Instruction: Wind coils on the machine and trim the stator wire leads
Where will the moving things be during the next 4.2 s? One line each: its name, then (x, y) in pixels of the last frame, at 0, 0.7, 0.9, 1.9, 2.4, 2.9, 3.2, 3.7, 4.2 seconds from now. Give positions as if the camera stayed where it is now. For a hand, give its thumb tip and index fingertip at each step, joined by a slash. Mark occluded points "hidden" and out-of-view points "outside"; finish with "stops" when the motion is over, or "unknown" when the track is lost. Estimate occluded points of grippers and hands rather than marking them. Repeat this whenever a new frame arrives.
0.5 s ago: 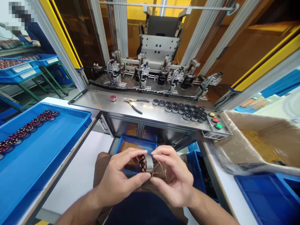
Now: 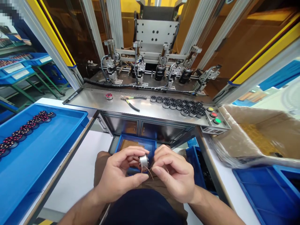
stator with copper-colored coils: (144, 162) (142, 178) (139, 180) (105, 160) (104, 156) (117, 153) (127, 158) (125, 159) (122, 161)
wire cutters with green and black handles: (131, 100) (131, 100) (131, 100) (128, 102) (132, 104) (153, 174) (145, 180) (142, 179) (139, 179)
left hand: (146, 176)/(145, 157) (139, 183)/(149, 170) (137, 184)/(145, 173) (103, 162)/(103, 154) (102, 154)/(103, 150) (120, 158)/(118, 145) (130, 163)/(129, 149) (129, 165)/(126, 150) (119, 164)/(120, 157)
right hand: (154, 168)/(156, 173) (160, 176)/(152, 179) (167, 171)/(159, 169) (128, 111)/(128, 99) (134, 107)/(133, 104) (151, 186)/(147, 169) (150, 190)/(140, 166) (148, 188)/(135, 168) (146, 191)/(133, 164)

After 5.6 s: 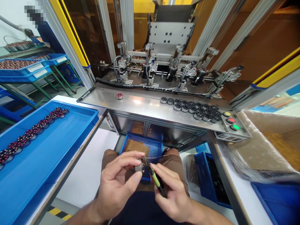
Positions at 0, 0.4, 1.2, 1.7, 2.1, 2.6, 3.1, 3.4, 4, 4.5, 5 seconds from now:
stator with copper-colored coils: (140, 166) (139, 167) (141, 166) (142, 167) (141, 167) (129, 163) (130, 160) (109, 156) (57, 124) (55, 119) hidden
wire cutters with green and black handles: (156, 179) (168, 178) (164, 192) (164, 191) (163, 188) (168, 176) (163, 172) (158, 148) (136, 101) stops
left hand: (138, 172)/(140, 165) (137, 175)/(138, 161) (135, 170)/(139, 163) (135, 172)/(138, 163) (136, 170)/(138, 161) (125, 175)/(124, 146) (121, 168)/(121, 144) (107, 164)/(101, 143) (63, 122)/(59, 120) (64, 119)/(60, 116) (81, 103)/(81, 101)
right hand: (158, 187)/(148, 165) (169, 191)/(161, 165) (174, 217)/(163, 179) (174, 215)/(162, 179) (169, 210)/(151, 178) (169, 198)/(161, 168) (160, 190)/(152, 164) (160, 160)/(154, 138) (136, 106)/(135, 98) stops

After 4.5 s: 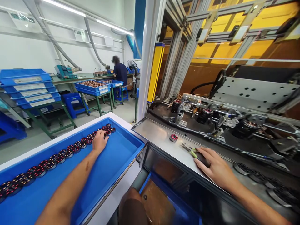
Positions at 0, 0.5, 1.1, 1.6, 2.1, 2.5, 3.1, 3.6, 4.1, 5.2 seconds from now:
stator with red coils: (173, 137) (173, 137) (177, 137) outside outside outside outside outside outside outside
wire cutters with green and black handles: (195, 154) (194, 152) (207, 156) (219, 166) stops
left hand: (111, 136)/(109, 132) (135, 132)/(134, 128) (188, 140)/(184, 131) unknown
right hand: (197, 160)/(195, 150) (198, 158)/(196, 151) (203, 156)/(205, 151) unknown

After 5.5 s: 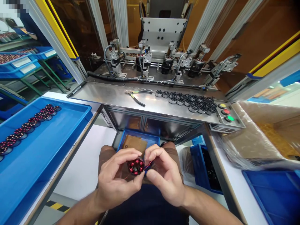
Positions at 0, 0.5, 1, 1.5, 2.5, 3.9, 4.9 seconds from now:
stator with red coils: (136, 166) (135, 166) (133, 165) (133, 166) (132, 171) (137, 175) (141, 162)
left hand: (139, 172)/(137, 158) (137, 172)/(138, 157) (138, 169)/(137, 155) (137, 171)/(137, 155) (134, 178)/(138, 161) (144, 184)/(137, 165) (123, 175)/(140, 160)
right hand: (148, 171)/(150, 163) (154, 161)/(152, 158) (152, 159)/(150, 158) (146, 169)/(147, 169) (150, 177)/(146, 179) (156, 181)/(149, 179) (155, 163)/(152, 168)

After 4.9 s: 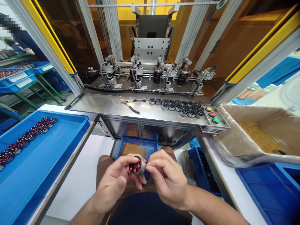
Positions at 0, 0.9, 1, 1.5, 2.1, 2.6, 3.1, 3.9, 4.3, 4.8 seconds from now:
stator with red coils: (137, 166) (139, 169) (140, 171) (139, 172) (139, 171) (139, 170) (139, 172) (143, 172) (140, 166) (142, 170)
left hand: (121, 178)/(136, 163) (143, 187)/(135, 169) (144, 185)/(133, 167) (141, 182)/(133, 166) (139, 180)/(134, 166) (141, 183)/(129, 164) (136, 182)/(132, 170) (139, 174)/(145, 168) (141, 177)/(137, 164) (136, 167)/(148, 173)
right hand: (150, 166)/(147, 170) (152, 167)/(150, 175) (149, 163)/(150, 175) (148, 163)/(148, 172) (148, 162)/(148, 172) (146, 163)/(146, 173) (148, 163)/(148, 173) (153, 187)/(151, 160) (151, 168)/(147, 168) (152, 173)/(145, 176)

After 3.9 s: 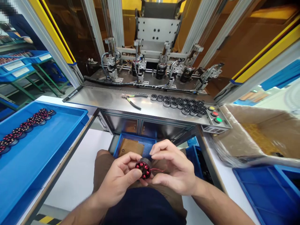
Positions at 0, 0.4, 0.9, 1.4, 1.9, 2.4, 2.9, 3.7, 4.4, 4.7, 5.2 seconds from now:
stator with red coils: (143, 169) (140, 162) (143, 167) (128, 185) (120, 167) (128, 159) (133, 161) (127, 149) (138, 159) stops
left hand: (140, 171)/(145, 164) (141, 174)/(137, 161) (136, 164)/(149, 170) (113, 156)/(136, 170) (102, 180)/(105, 162) (122, 164)/(131, 152) (132, 174)/(134, 154) (128, 160)/(125, 147) (138, 178)/(134, 147) (141, 174)/(140, 151) (140, 172)/(139, 152)
right hand: (153, 184)/(153, 158) (152, 165)/(147, 165) (153, 171)/(146, 173) (140, 175)/(133, 183) (133, 159)/(133, 167) (138, 160)/(138, 164) (144, 159)/(143, 163) (140, 154)/(130, 165) (136, 168)/(140, 152) (143, 177)/(142, 159) (150, 158)/(152, 165)

